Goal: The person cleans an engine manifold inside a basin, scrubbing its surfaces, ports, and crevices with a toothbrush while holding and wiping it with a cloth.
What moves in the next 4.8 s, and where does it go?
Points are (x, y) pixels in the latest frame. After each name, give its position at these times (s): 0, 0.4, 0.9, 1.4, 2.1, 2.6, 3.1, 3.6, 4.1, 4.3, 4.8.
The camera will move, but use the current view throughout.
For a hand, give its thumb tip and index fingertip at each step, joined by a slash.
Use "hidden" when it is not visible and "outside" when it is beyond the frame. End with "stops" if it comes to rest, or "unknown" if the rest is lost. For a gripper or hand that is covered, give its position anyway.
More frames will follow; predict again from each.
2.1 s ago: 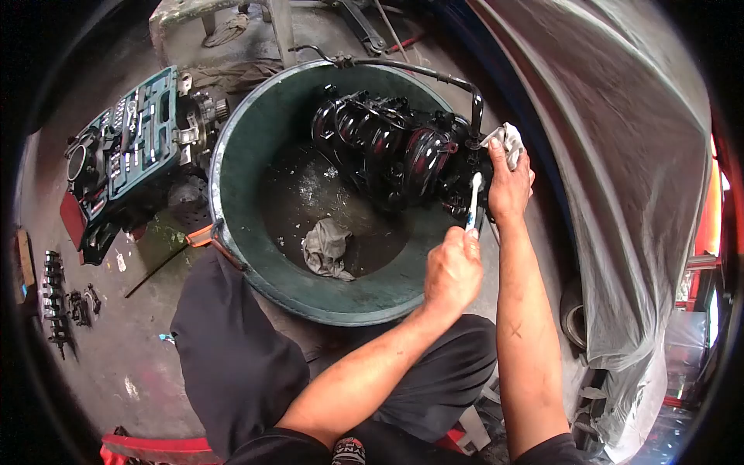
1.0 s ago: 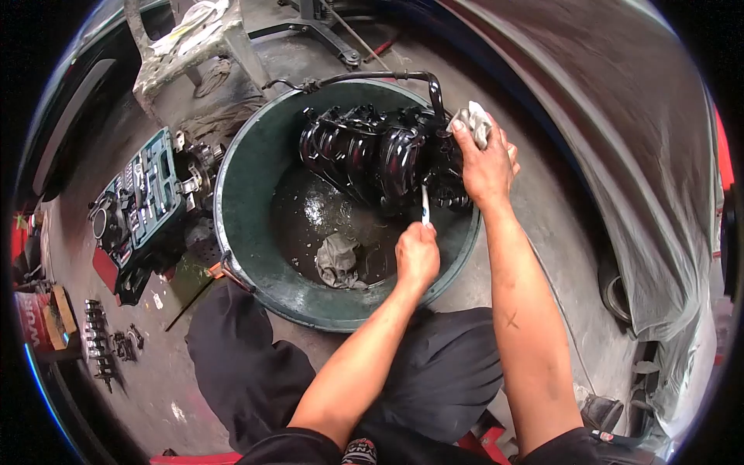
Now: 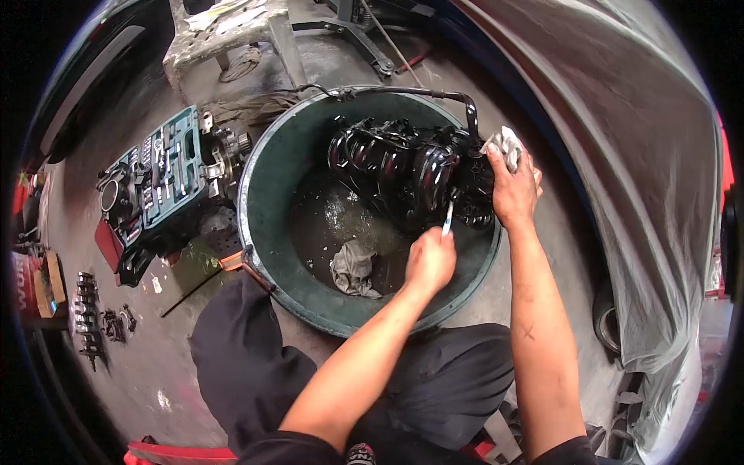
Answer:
white and blue toothbrush: (448, 221) (335, 218) (328, 216) (388, 230) (408, 216) (393, 216) (396, 227) (410, 225) (407, 231) (393, 253) (404, 224)
small white cloth: (506, 146) (507, 146) (516, 144) (514, 138) (520, 137) (519, 136) (519, 135) stops
left hand: (450, 232)/(441, 242) (320, 229)/(319, 227) (335, 225)/(332, 231) (384, 243)/(381, 248) (396, 225)/(400, 235) (383, 224)/(383, 235) (388, 234)/(391, 245) (407, 238)/(416, 251) (402, 244)/(404, 256) (402, 263)/(410, 272) (401, 236)/(400, 247)
right hand: (489, 147)/(515, 139) (492, 149)/(511, 141) (501, 147)/(513, 144) (499, 138)/(518, 138) (506, 135)/(510, 129) (508, 135)/(511, 131) (508, 138)/(512, 135) (509, 138)/(512, 132) (506, 139)/(508, 139) (503, 135)/(508, 133) (505, 132)/(509, 128)

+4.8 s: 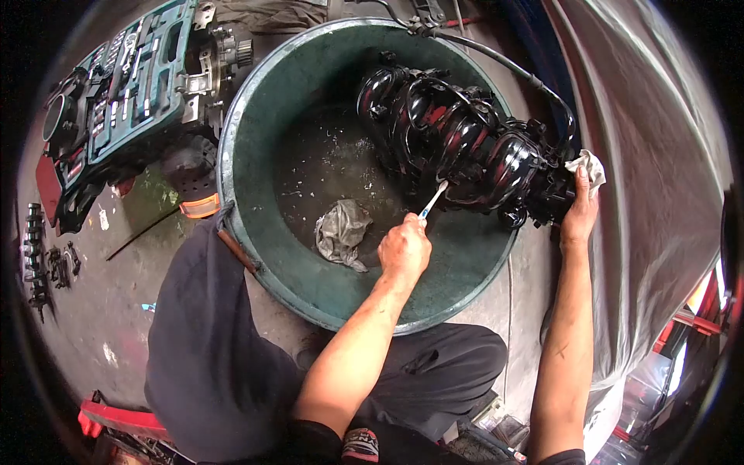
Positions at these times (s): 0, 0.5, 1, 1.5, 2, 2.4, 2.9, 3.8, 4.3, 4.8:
white and blue toothbrush: (428, 207) (402, 220) (415, 203) (424, 205) (308, 166) (412, 180) (412, 180) (395, 138) (403, 174) (395, 177)
left hand: (422, 221)/(416, 231) (390, 224)/(385, 228) (394, 205)/(394, 208) (403, 209)/(401, 211) (312, 173)/(313, 181) (406, 203)/(402, 193) (408, 189)/(403, 186) (393, 161)/(387, 155) (398, 194)/(394, 178) (388, 192)/(381, 187)

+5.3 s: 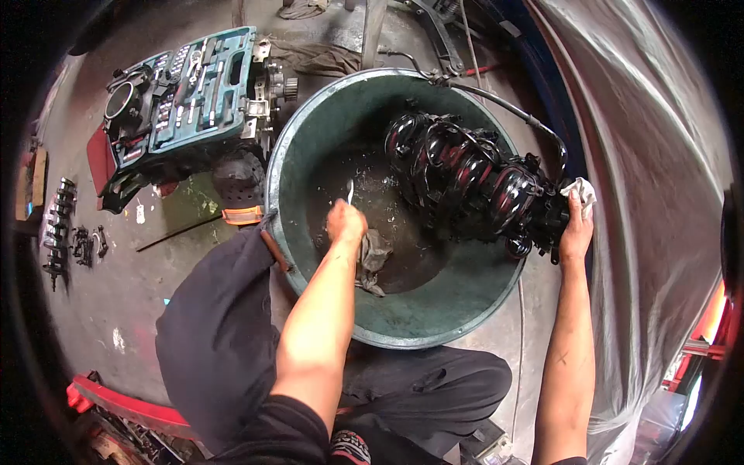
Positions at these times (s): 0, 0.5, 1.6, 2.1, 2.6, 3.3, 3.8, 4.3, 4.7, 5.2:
white and blue toothbrush: (350, 198) (419, 169) (367, 196) (414, 171) (412, 163) (411, 154) (414, 182) (340, 214) (396, 194) (374, 204)
black engine intake manifold: (477, 184) (478, 183) (477, 181) (474, 181) (473, 189) (475, 184) (483, 183) (494, 188) (486, 187) (474, 179)
small white cloth: (581, 193) (581, 193) (582, 190) (583, 188) (581, 190) (582, 191) (580, 189) (577, 188) (579, 189) (553, 146)
left hand: (350, 214)/(349, 212) (410, 175)/(402, 182) (365, 213)/(363, 215) (407, 180)/(397, 184) (401, 175)/(393, 184) (403, 164)/(393, 171) (403, 195)/(390, 200) (326, 218)/(323, 216) (392, 206)/(381, 210) (363, 207)/(357, 202)
right hand: (574, 192)/(574, 186) (572, 191)/(575, 188) (575, 188)/(576, 183) (576, 186)/(577, 182) (572, 191)/(573, 184) (570, 188)/(572, 185) (568, 189)/(576, 185) (567, 189)/(584, 193) (569, 189)/(578, 188) (540, 147)/(558, 138)

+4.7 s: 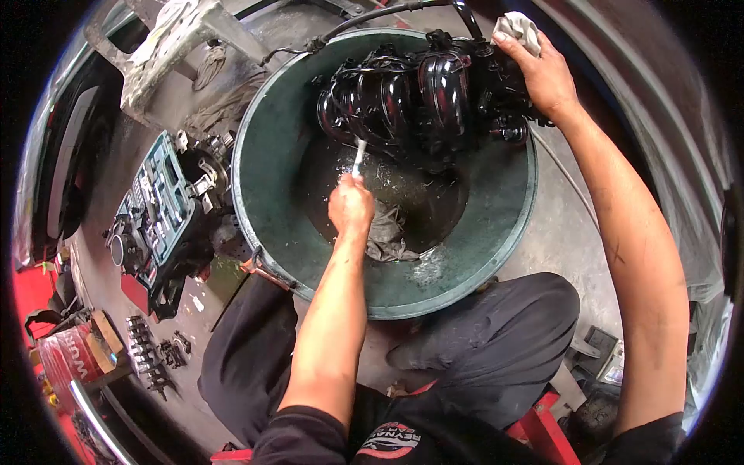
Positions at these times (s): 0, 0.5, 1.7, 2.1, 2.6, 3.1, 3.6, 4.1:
white and blue toothbrush: (357, 165) (345, 186) (341, 133) (334, 106) (360, 52) (389, 63) (412, 77) (436, 100)
black engine intake manifold: (418, 102) (382, 108) (402, 131) (406, 126) (407, 131) (416, 138) (419, 150) (413, 145)
small white cloth: (517, 31) (430, 11) (529, 73) (535, 106) (525, 218) (467, 250) (512, 245) (462, 208)
left hand: (359, 178)/(355, 186) (335, 195)/(331, 194) (352, 134)/(348, 146) (378, 127)/(347, 123) (379, 96)/(359, 76) (390, 116)/(376, 73) (399, 123)/(391, 83) (421, 136)/(416, 99)
right hand: (499, 39)/(520, 32) (406, 25)/outside (502, 91)/(526, 62) (490, 147)/(547, 89) (467, 216)/(535, 198) (444, 247)/(488, 226) (524, 242)/(521, 216) (452, 203)/(468, 180)

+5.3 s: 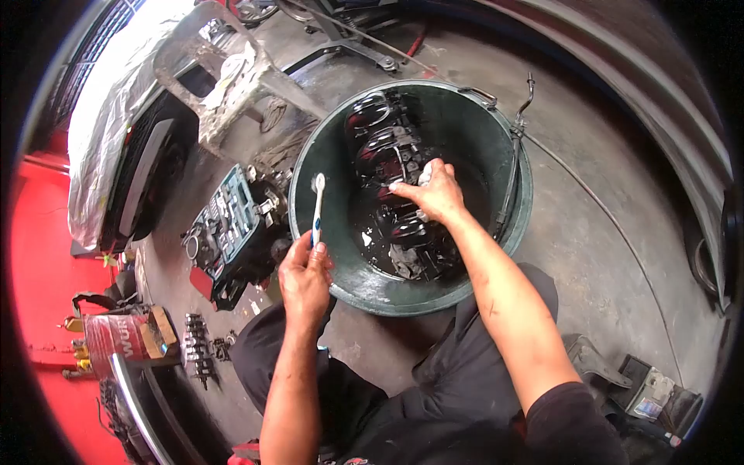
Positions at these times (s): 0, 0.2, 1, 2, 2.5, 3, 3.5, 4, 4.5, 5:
white and blue toothbrush: (317, 216) (353, 246) (354, 190) (347, 199) (353, 197) (343, 196) (356, 200) (361, 219) (370, 241) (360, 224)
black engine intake manifold: (398, 180) (395, 180) (385, 172) (384, 170) (386, 172) (385, 174) (397, 180) (392, 186) stops
small white cloth: (427, 174) (421, 179) (415, 184) (410, 183) (414, 178) (415, 183) (424, 191) (429, 204) (429, 200) (432, 196)
left hand: (325, 244)/(323, 233) (355, 266)/(355, 261) (348, 206)/(346, 201) (341, 211)/(341, 202) (348, 212)/(347, 203) (337, 204)/(339, 197) (353, 217)/(350, 213) (362, 232)/(360, 228) (373, 253)/(367, 245) (366, 235)/(360, 227)
right hand: (396, 190)/(431, 170) (392, 194)/(424, 167) (400, 206)/(418, 172) (384, 196)/(414, 177) (394, 171)/(419, 173) (395, 200)/(418, 174) (403, 203)/(430, 176) (420, 213)/(418, 185) (435, 205)/(415, 175) (432, 206)/(418, 177)

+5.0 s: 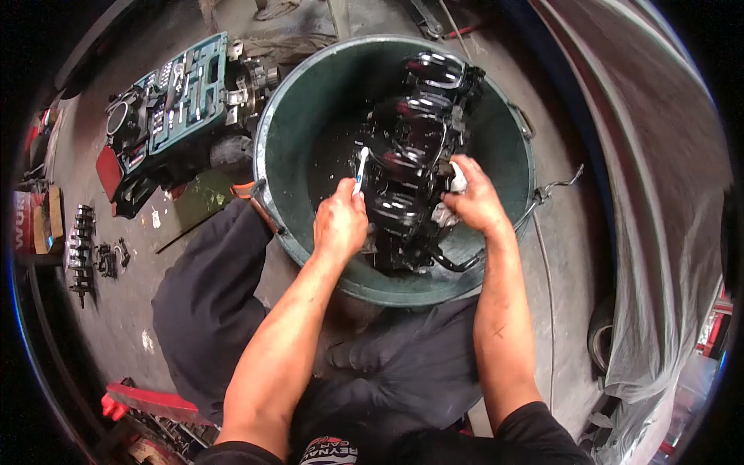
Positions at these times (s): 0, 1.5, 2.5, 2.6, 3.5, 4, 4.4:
white and blue toothbrush: (359, 177) (358, 163) (383, 93) (388, 97) (394, 98) (400, 93) (408, 92)
black engine intake manifold: (416, 157) (414, 152) (424, 146) (426, 147) (422, 145) stops
small white cloth: (453, 188) (450, 180) (443, 179) (444, 179) (440, 179) stops
left hand: (362, 192)/(356, 179) (356, 186)/(350, 185) (390, 124)/(391, 113) (389, 130)/(393, 116) (390, 124)/(385, 122) (401, 113)/(394, 103) (406, 113)/(400, 111)
right hand: (448, 197)/(449, 161) (421, 175)/(442, 167) (409, 174)/(448, 164) stops

